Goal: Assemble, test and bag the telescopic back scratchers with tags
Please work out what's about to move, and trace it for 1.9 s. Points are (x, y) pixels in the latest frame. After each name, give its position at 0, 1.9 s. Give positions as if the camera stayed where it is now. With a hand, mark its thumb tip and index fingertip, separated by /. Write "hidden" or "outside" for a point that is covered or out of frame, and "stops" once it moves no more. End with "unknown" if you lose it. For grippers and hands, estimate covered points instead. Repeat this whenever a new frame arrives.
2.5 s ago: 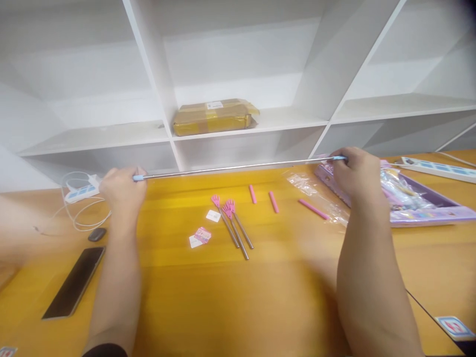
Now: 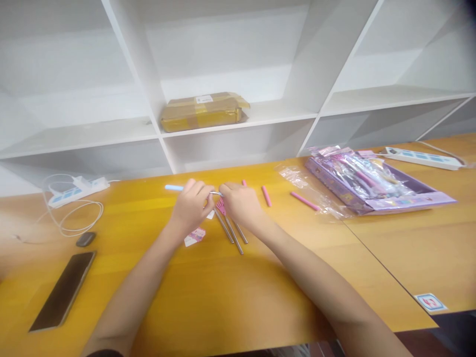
telescopic back scratcher with blue handle: (208, 191) (209, 168)
left hand: (209, 194)/(214, 196) (119, 170)/(125, 183)
right hand: (227, 194)/(224, 197) (309, 162)/(300, 162)

